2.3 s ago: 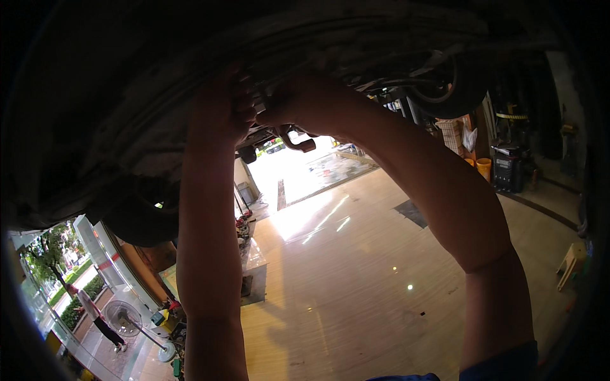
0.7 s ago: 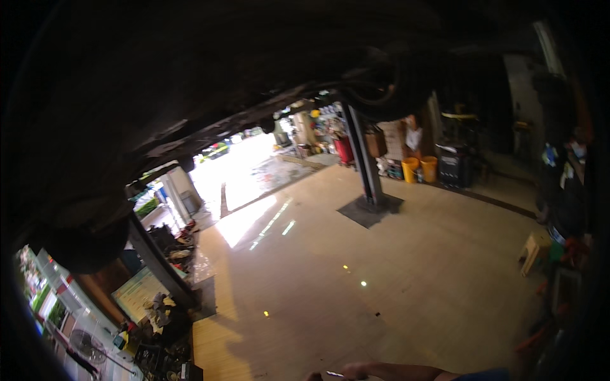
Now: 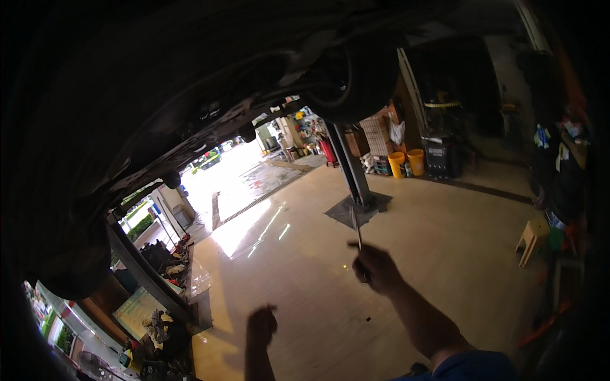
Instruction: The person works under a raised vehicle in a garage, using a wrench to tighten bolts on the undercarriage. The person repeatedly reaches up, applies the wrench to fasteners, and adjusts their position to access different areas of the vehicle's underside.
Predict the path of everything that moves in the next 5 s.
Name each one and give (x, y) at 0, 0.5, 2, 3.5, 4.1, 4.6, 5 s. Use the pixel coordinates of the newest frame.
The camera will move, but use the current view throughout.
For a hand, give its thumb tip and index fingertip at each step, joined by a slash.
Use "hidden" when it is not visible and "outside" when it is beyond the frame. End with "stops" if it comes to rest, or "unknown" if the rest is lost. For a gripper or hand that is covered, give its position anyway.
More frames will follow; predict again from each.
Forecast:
L-shaped metal socket wrench: (359, 240) (356, 36) (344, 46) (351, 49) (350, 47) (352, 46) (356, 48)
left hand: (266, 311)/(276, 315) (349, 20)/(338, 30) (344, 18)/(343, 28) (348, 21)/(349, 33) (349, 22)/(349, 31) (347, 23)/(345, 32) (343, 23)/(347, 31)
right hand: (362, 251)/(350, 250) (364, 39)/(355, 49) (348, 64)/(348, 64) (358, 72)/(355, 66) (352, 70)/(354, 67) (353, 69)/(363, 70) (373, 58)/(363, 72)

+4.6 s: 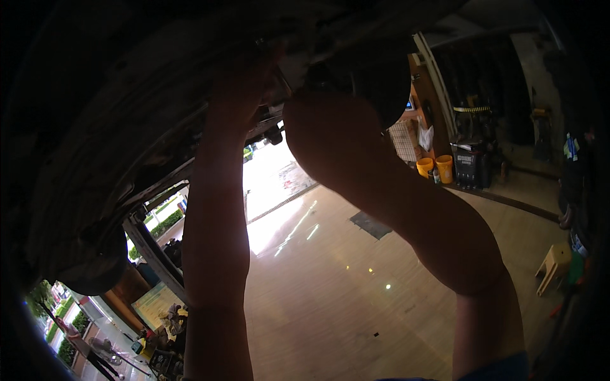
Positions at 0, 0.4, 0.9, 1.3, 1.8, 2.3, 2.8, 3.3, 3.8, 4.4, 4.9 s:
L-shaped metal socket wrench: (284, 83) (284, 87) (287, 91) (273, 89) (289, 84) (291, 80) (289, 83) (294, 86) (296, 117) (302, 101) (289, 81)
left hand: (276, 49)/(277, 62) (271, 50)/(283, 58) (267, 56)/(273, 52) (273, 61)/(275, 50) (286, 56)/(283, 45) (279, 45)/(286, 58) (281, 48)/(283, 62) (284, 55)/(287, 63) (261, 58)/(267, 74) (291, 51)/(291, 69) (279, 64)/(276, 53)
right hand: (283, 119)/(305, 114) (302, 103)/(289, 126) (300, 128)/(295, 107) (284, 123)/(293, 125) (295, 112)/(292, 103) (289, 119)/(299, 108) (309, 120)/(312, 116) (295, 123)/(305, 95) (285, 127)/(280, 124) (315, 130)/(309, 110) (299, 116)/(310, 109)

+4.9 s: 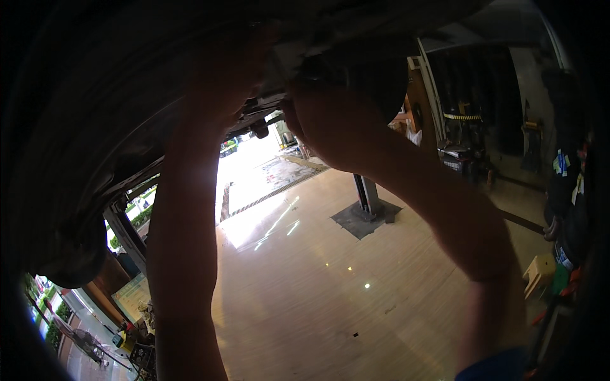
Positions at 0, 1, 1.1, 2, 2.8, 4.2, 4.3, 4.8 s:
L-shaped metal socket wrench: (279, 72) hidden hidden (279, 115) (259, 82) (265, 69) (267, 69) (274, 81)
right hand: (287, 113)/(300, 106) (281, 124)/(292, 121) (263, 143)/(272, 140) (267, 128)/(281, 118) (241, 112)/(243, 96) (265, 79)/(245, 87) (261, 83)/(242, 82) (252, 111)/(250, 99)

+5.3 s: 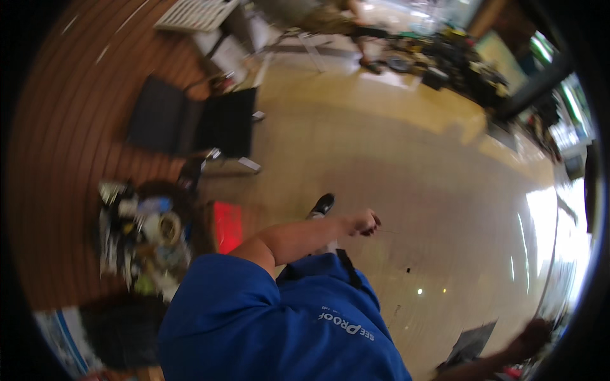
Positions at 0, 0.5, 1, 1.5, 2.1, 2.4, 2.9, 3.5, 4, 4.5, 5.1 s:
L-shaped metal socket wrench: (452, 348) (381, 269) (360, 239) (376, 259) hidden hidden hidden hidden hidden hidden hidden
left hand: (376, 224)/(380, 225) (214, 244)/(212, 242) (192, 260)/(191, 259) (248, 192)/(249, 192) unknown
right hand: (549, 337)/(548, 331) (374, 272)/(376, 276) (358, 239)/(357, 243) (367, 261)/(367, 259) unknown

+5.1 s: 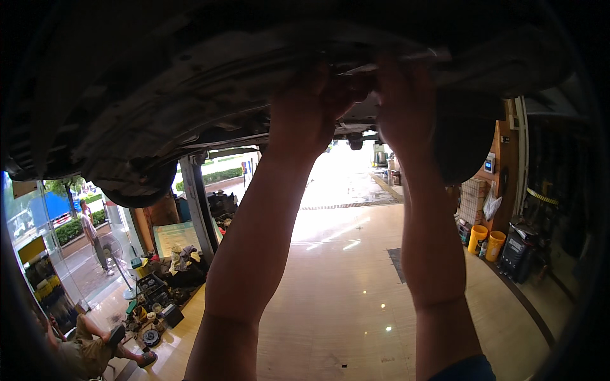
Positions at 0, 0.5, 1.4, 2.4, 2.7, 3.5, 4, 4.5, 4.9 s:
L-shaped metal socket wrench: (381, 64) (270, 91) (382, 79) (337, 98) (237, 162) (279, 155) (339, 137) (337, 131) (333, 137)
left hand: (319, 64)/(339, 59) (309, 77)/(328, 71) (351, 79)/(345, 70) (304, 128)/(321, 124) (233, 202)/(233, 200) (280, 110)/(286, 120) (345, 89)/(340, 93) (346, 86)/(339, 86) (335, 78)/(337, 91)
right hand: (381, 65)/(360, 59) (308, 115)/(308, 98) (397, 77)/(378, 74) (327, 105)/(318, 112) (234, 179)/(231, 173) (290, 170)/(274, 184) (347, 148)/(326, 140) (338, 146)/(317, 141) (299, 166)/(308, 147)

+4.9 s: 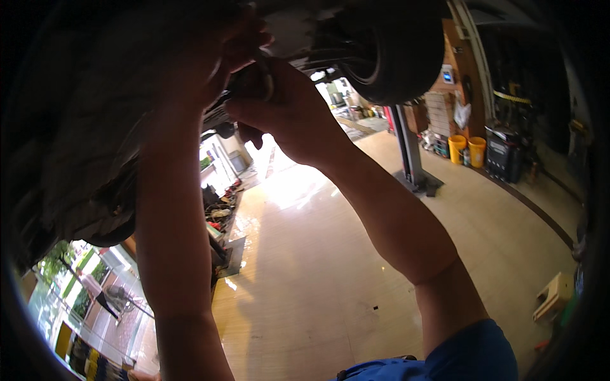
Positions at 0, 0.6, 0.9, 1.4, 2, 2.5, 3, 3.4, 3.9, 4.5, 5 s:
L-shaped metal socket wrench: (261, 62) (264, 51) (307, 52) (311, 53) (262, 85) (269, 87) (277, 89) (275, 78) (273, 61) (264, 46) (271, 49)
left hand: (244, 4)/(252, 16) (250, 26)/(255, 18) (262, 16)/(268, 11) (261, 6)/(271, 3) (230, 20)/(247, 31) (235, 11)/(253, 14) (233, 3)/(243, 18) outside/(246, 12) outside/(263, 1) outside outside
right hand: (231, 105)/(234, 82) (290, 95)/(295, 81) (305, 105)/(305, 96) (344, 49)/(329, 87) (251, 95)/(235, 88) (286, 95)/(286, 79) (285, 116)/(299, 110) (279, 102)/(284, 93) (291, 69)/(292, 103) (301, 76)/(301, 60) (283, 74)/(261, 98)

